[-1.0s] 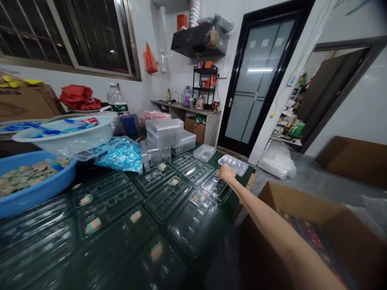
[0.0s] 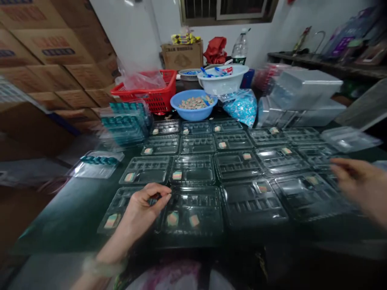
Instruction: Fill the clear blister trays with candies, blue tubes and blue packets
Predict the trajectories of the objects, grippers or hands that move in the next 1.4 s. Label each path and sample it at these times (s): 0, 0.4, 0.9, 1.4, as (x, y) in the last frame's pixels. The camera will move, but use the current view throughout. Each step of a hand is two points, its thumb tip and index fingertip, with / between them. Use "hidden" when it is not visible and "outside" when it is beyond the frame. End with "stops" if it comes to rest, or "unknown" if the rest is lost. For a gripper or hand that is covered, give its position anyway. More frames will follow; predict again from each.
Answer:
left hand: (170, 196)/(171, 193) (171, 218)/(175, 220) (169, 219)/(171, 225) (170, 219)/(169, 227)
right hand: (333, 167)/(328, 162) (198, 225)/(195, 231) (192, 226)/(195, 227) (193, 222)/(195, 229)

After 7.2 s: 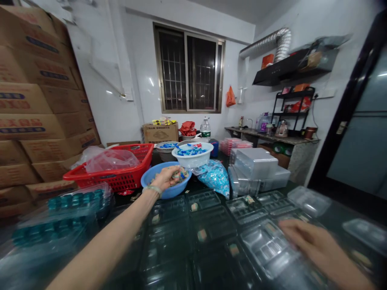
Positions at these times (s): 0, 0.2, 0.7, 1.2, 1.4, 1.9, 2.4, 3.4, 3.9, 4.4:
handful of wrapped candies: (180, 175) (207, 204) (262, 247) (284, 257) (289, 269) (293, 279) outside (276, 282) (281, 275) (286, 268)
small stack of green-orange candies: hidden hidden hidden (291, 242) (299, 250) (313, 255) (298, 269) (299, 282) (300, 272) (302, 264)
left hand: (185, 167)/(188, 170) (211, 188)/(212, 200) (263, 223)/(277, 248) (287, 239)/(300, 258) (294, 253)/(309, 273) (303, 268)/(310, 285) (306, 287)/outside outside unknown
right hand: (281, 229)/(278, 230) (247, 219)/(243, 215) (273, 236)/(272, 231) (294, 241)/(296, 244) (302, 248)/(302, 251) (324, 253)/(321, 253) (303, 269)/(302, 270) (304, 287)/(295, 273) outside/(288, 282) (308, 265)/(305, 260)

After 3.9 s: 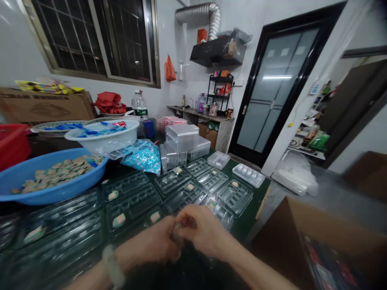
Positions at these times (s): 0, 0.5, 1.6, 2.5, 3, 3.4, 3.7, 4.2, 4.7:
handful of wrapped candies: (177, 226) (183, 219) (179, 211) (181, 212) (179, 212) hidden hidden hidden hidden
small stack of green-orange candies: (186, 218) (191, 209) (191, 206) (195, 210) (201, 202) (210, 177) (213, 170) stops
right hand: (182, 232)/(178, 229) (194, 210)/(194, 206) (197, 203)/(198, 204) (202, 206)/(201, 207) (206, 195)/(206, 194) unknown

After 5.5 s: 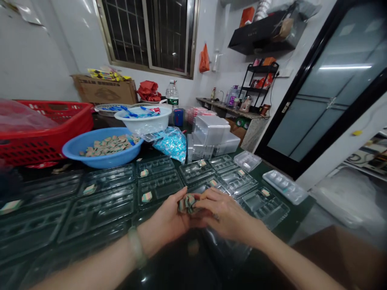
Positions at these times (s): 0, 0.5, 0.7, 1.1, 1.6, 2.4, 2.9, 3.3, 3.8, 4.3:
handful of wrapped candies: (187, 205) (181, 211) (179, 213) (180, 214) (181, 215) (179, 218) (177, 222) (179, 220) (184, 220) (182, 241)
small stack of green-orange candies: hidden hidden hidden hidden (192, 221) (196, 227) (200, 226) (210, 231) (196, 239) (194, 249)
right hand: (205, 216)/(196, 211) (198, 216)/(196, 216) (199, 218)/(195, 215) (199, 222)/(192, 220) (199, 225)/(191, 225) (199, 233)/(199, 229) (199, 231)/(198, 228) (211, 237)/(211, 231) (201, 243)/(197, 240) (198, 255)/(199, 253)

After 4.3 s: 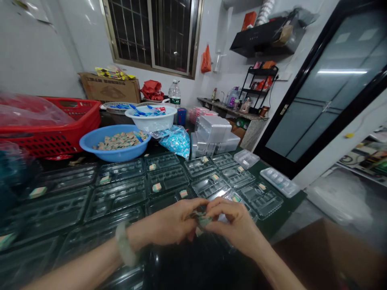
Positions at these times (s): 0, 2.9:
handful of wrapped candies: (195, 215) (169, 190)
left hand: (199, 222)/(214, 214) (177, 182)/(175, 184)
right hand: (208, 224)/(209, 222) (225, 155)/(228, 154)

